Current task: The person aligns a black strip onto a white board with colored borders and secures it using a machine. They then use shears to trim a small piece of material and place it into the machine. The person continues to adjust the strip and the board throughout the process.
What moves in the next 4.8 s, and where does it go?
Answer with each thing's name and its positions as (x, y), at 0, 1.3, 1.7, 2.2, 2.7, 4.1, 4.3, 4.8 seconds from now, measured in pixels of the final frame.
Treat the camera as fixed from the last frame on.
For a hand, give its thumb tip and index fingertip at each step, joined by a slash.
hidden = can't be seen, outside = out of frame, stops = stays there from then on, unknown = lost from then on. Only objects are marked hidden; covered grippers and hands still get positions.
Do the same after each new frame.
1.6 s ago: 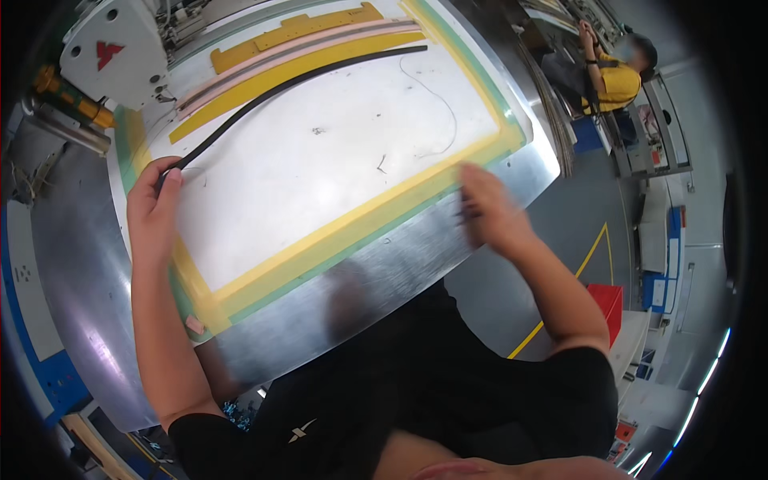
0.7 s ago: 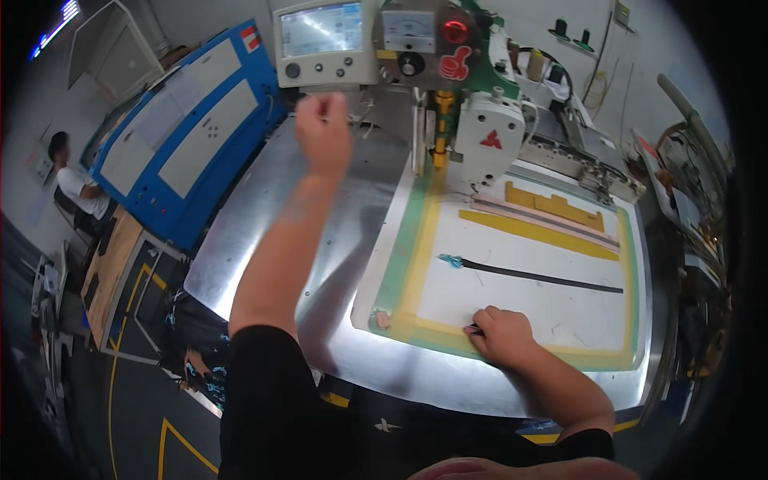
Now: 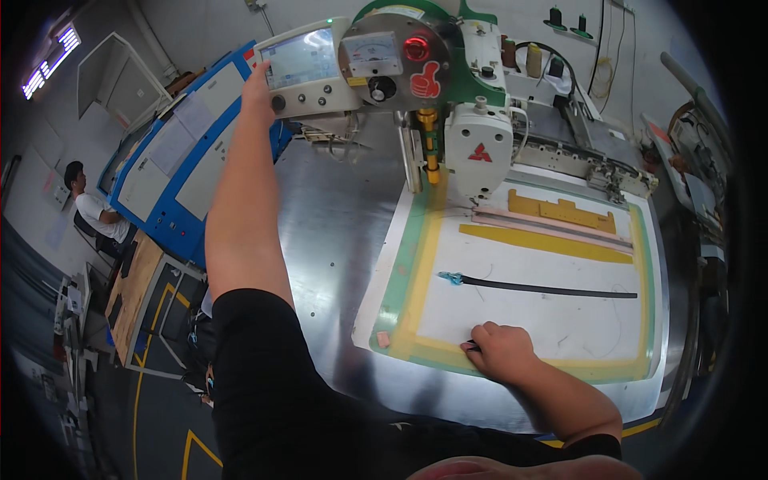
black and green thread snips: (474, 347) (471, 355) (470, 356) (468, 358) (477, 368) (533, 378) (540, 377) hidden
left hand: (266, 60)/(274, 66) (249, 61)/(257, 64) (247, 61)/(255, 65) (231, 71)/(241, 65) (227, 73)/(243, 60) (265, 43)/(273, 44) (272, 37)/(279, 40) (295, 32)/(296, 36)
right hand: (468, 348)/(481, 342) (473, 358)/(475, 348) (474, 359)/(474, 349) (474, 362)/(475, 352) (483, 371)/(482, 362) (531, 387)/(519, 370) (540, 387)/(527, 369) (555, 389)/(544, 376)

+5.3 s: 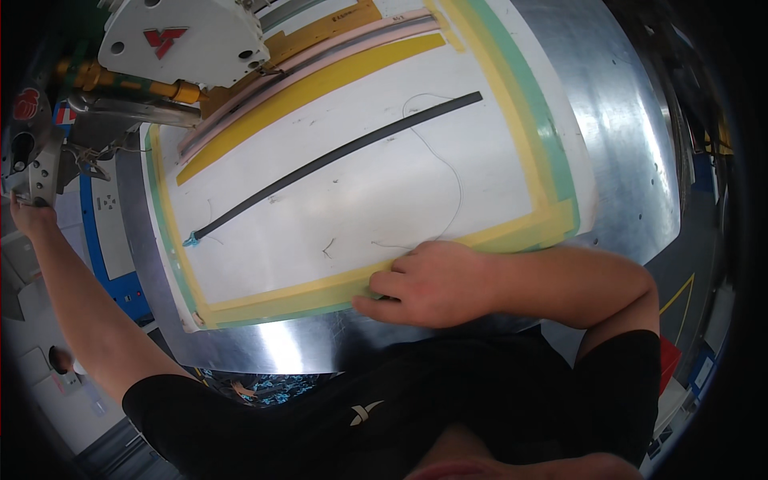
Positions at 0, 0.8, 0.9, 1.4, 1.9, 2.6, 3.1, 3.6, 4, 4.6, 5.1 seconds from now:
black strap with metal clasp: (318, 162) (318, 162) (318, 162) (318, 162) (318, 162) (318, 162) (318, 162) (308, 159) (308, 160) (339, 137) (380, 113)
left hand: (14, 193)/(21, 179) (15, 184)/(22, 170) (16, 182)/(23, 169) (13, 176)/(21, 163) (14, 168)/(22, 155) unknown
right hand: (402, 305)/(364, 299) (442, 298)/(414, 291) (448, 297)/(418, 289) (472, 288)/(440, 279) (494, 279)/(463, 268) (519, 267)/(497, 256) (515, 262)/(498, 250) (498, 251)/(478, 239) (494, 256)/(468, 235) (494, 259)/(466, 234) (497, 243)/(462, 228)

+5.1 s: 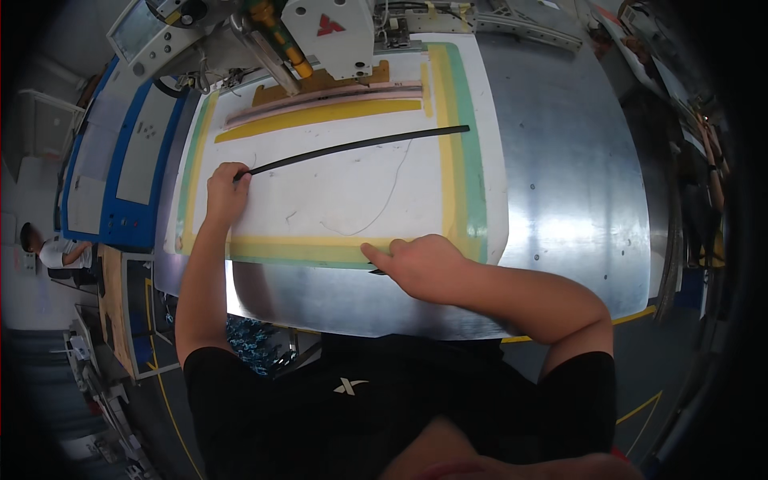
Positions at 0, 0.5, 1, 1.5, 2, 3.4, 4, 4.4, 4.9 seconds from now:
black strap with metal clasp: (348, 146) (343, 132) (339, 134) (398, 129) (477, 140) (463, 110) (458, 114) (456, 105) (463, 103)
black and green thread snips: (389, 271) (394, 269) (393, 269) (400, 241) (503, 207) stops
left hand: (245, 175)/(243, 169) (248, 170)/(245, 166) (249, 173)/(247, 168) (298, 172)/(297, 165) (376, 152)/(378, 145) (355, 107)/(347, 98) (361, 117)/(351, 115) (339, 103)/(337, 94) (355, 108)/(364, 91)
right hand: (396, 268)/(372, 246) (403, 268)/(378, 245) (400, 270)/(377, 245) (408, 252)/(393, 226) (446, 181)/(438, 140) (399, 100)/(397, 93) (395, 101)/(389, 91) (407, 95)/(400, 90) (409, 92)/(403, 86)

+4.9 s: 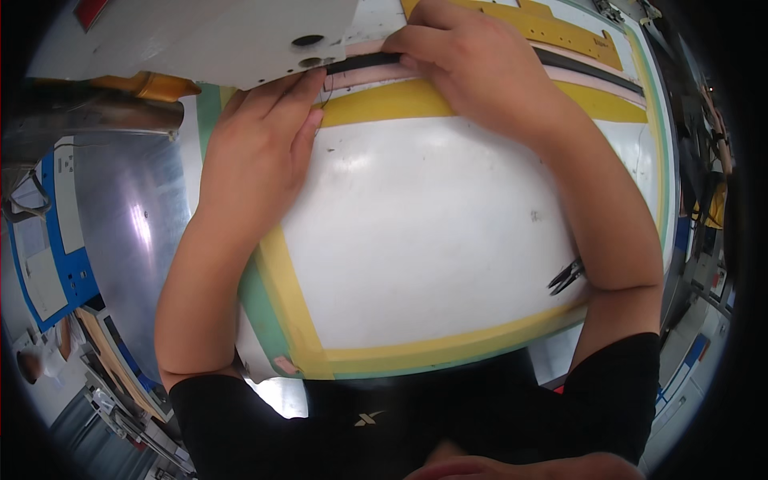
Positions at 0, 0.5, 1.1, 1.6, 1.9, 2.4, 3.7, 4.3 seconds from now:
black strap with metal clasp: (474, 54) (470, 50) (468, 53) (485, 55) (486, 52) (481, 50) (514, 53) (509, 47)
left hand: (308, 112)/(320, 71) (283, 110)/(318, 86) (277, 113)/(313, 88) (277, 107)/(314, 76) (278, 110)/(313, 76) (280, 107)/(316, 74) (257, 113)/(287, 67) (257, 114)/(286, 69)
right hand: (418, 63)/(401, 50) (417, 63)/(404, 49) (414, 61)/(397, 47) (409, 64)/(384, 55) (409, 69)/(377, 59) (409, 71)/(368, 62) (505, 80)/(480, 57) (445, 95)/(437, 78)

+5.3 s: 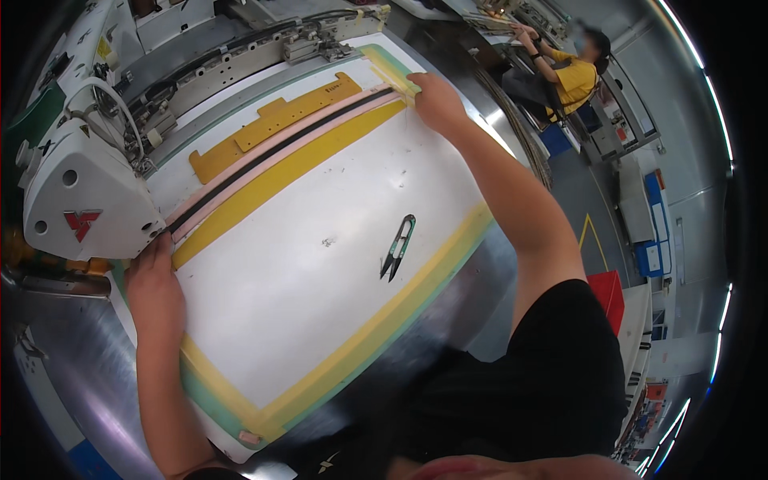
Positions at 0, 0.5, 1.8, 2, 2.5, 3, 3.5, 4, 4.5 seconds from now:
black strap with metal clasp: (276, 149) (278, 150) (290, 141) (279, 145) (271, 157) (266, 160) (268, 157) (269, 145) (249, 167)
left hand: (160, 267)/(161, 236) (160, 271)/(160, 240) (152, 275)/(153, 246) (154, 277)/(154, 248) (161, 263)/(161, 240) (157, 261)/(157, 239) (157, 257)/(157, 240) (155, 259)/(153, 251) (141, 254)/(136, 253)
right hand: (423, 94)/(409, 81) (401, 92)/(398, 81) (397, 84)/(397, 89) (390, 76)/(391, 77) (398, 81)/(400, 78) (400, 78)/(400, 74) (416, 58)/(407, 58) (422, 51)/(419, 46) (264, 154)/(262, 140)

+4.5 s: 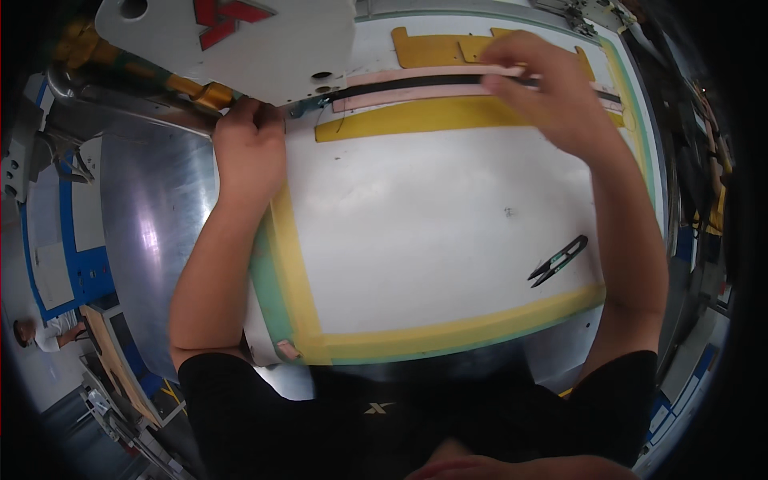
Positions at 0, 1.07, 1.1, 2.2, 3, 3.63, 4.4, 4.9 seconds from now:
black strap with metal clasp: (468, 79) (483, 95) (481, 100) (513, 146) (523, 161) (449, 110) (454, 81) (455, 82)
left hand: (280, 104)/(273, 101) (346, 146)/(329, 124) (355, 156)/(339, 126) (388, 213)/(412, 186) (393, 229)/(417, 194) (315, 135)/(313, 117) (308, 125)/(322, 105) (302, 130)/(331, 106)
right hand: (492, 77)/(493, 60) (442, 113)/(449, 101) (449, 128)/(454, 113) (486, 168)/(490, 141) (498, 187)/(500, 155) (384, 124)/(370, 115) (389, 98)/(370, 94) (389, 97)/(366, 94)

